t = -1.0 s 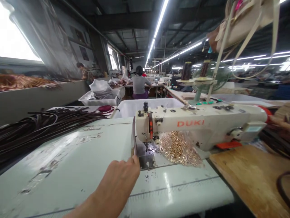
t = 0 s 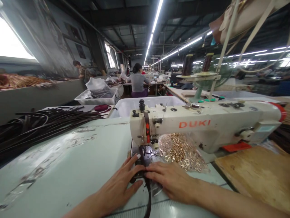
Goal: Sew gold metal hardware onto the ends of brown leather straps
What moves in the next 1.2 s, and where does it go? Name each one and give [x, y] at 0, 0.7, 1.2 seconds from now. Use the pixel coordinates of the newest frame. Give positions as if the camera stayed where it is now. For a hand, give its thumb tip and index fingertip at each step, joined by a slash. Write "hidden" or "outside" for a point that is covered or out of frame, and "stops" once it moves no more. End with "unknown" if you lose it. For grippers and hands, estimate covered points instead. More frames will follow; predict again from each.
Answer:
brown leather strap with gold clasp: [145, 174] [146, 170] [145, 168]
small metal thread snips: [158, 191] [153, 184] [152, 187]
left hand: [138, 181]/[143, 169] [142, 172]/[144, 156] [140, 171]/[144, 155]
right hand: [161, 184]/[146, 176] [153, 178]/[145, 168] [150, 179]/[145, 170]

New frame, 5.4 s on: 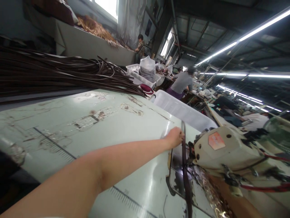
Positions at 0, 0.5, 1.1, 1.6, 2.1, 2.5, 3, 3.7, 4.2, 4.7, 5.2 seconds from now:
brown leather strap with gold clasp: [185, 167] [194, 210] [194, 210] [196, 203] [185, 182] [186, 187] [195, 200] [197, 202] [198, 193] [196, 177] [191, 168]
left hand: [185, 134]/[183, 133] [146, 159]/[142, 161] outside [188, 212]/[198, 192] [173, 197]/[191, 190] outside/[194, 193] outside/[202, 199] outside/[195, 199] outside/[199, 204] [198, 187]/[193, 181] [191, 170]/[196, 164]

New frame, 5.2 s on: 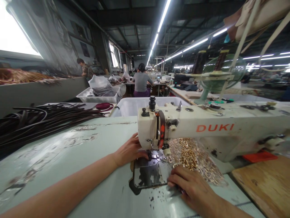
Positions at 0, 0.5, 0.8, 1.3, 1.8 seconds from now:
brown leather strap with gold clasp: [149, 155] [148, 155] [139, 156] [127, 138] [138, 182]
left hand: [149, 157]/[153, 148] [147, 156]/[149, 155] [141, 164]/[150, 157] [140, 161]/[148, 157] [141, 197]/[153, 161]
right hand: [177, 184]/[168, 184] [175, 183]/[169, 183] [175, 183]/[169, 183] [182, 186]/[171, 184] [177, 184]/[171, 183]

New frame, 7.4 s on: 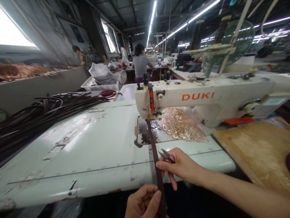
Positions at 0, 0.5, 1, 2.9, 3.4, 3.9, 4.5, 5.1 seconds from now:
brown leather strap with gold clasp: [155, 156] [156, 159] [155, 154] hidden hidden hidden [153, 143] [151, 135]
small metal thread snips: [167, 157] [167, 156] [166, 160] hidden hidden [171, 143] stops

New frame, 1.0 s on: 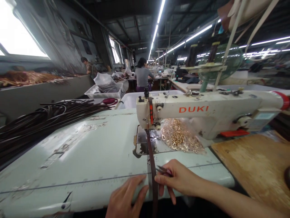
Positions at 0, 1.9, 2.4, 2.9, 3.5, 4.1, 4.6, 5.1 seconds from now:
brown leather strap with gold clasp: [153, 165] hidden hidden hidden [151, 153] [150, 145] [149, 143] [148, 139]
small metal thread snips: [164, 171] hidden hidden [170, 154] [170, 152] [170, 153] [169, 151] [159, 137]

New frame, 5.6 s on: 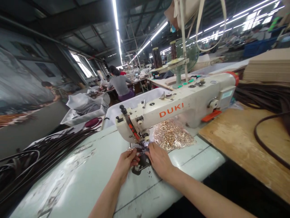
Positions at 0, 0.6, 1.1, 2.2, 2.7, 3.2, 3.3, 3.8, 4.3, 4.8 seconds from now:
left hand: [139, 149]/[140, 155] [138, 146]/[138, 153] [138, 146]/[138, 151] [139, 146]/[138, 149] [138, 146]/[137, 151] [137, 147]/[137, 152] [136, 146]/[137, 152] [137, 146]/[138, 152] [138, 145]/[140, 152] [140, 168]/[146, 167]
right hand: [148, 152]/[148, 149] [145, 151]/[145, 147] [146, 151]/[146, 147] [145, 151]/[144, 148] [144, 150]/[144, 147] [144, 149]/[144, 145] [145, 149]/[145, 145] [145, 150]/[144, 146] [144, 149]/[143, 148] [157, 166]/[163, 164]

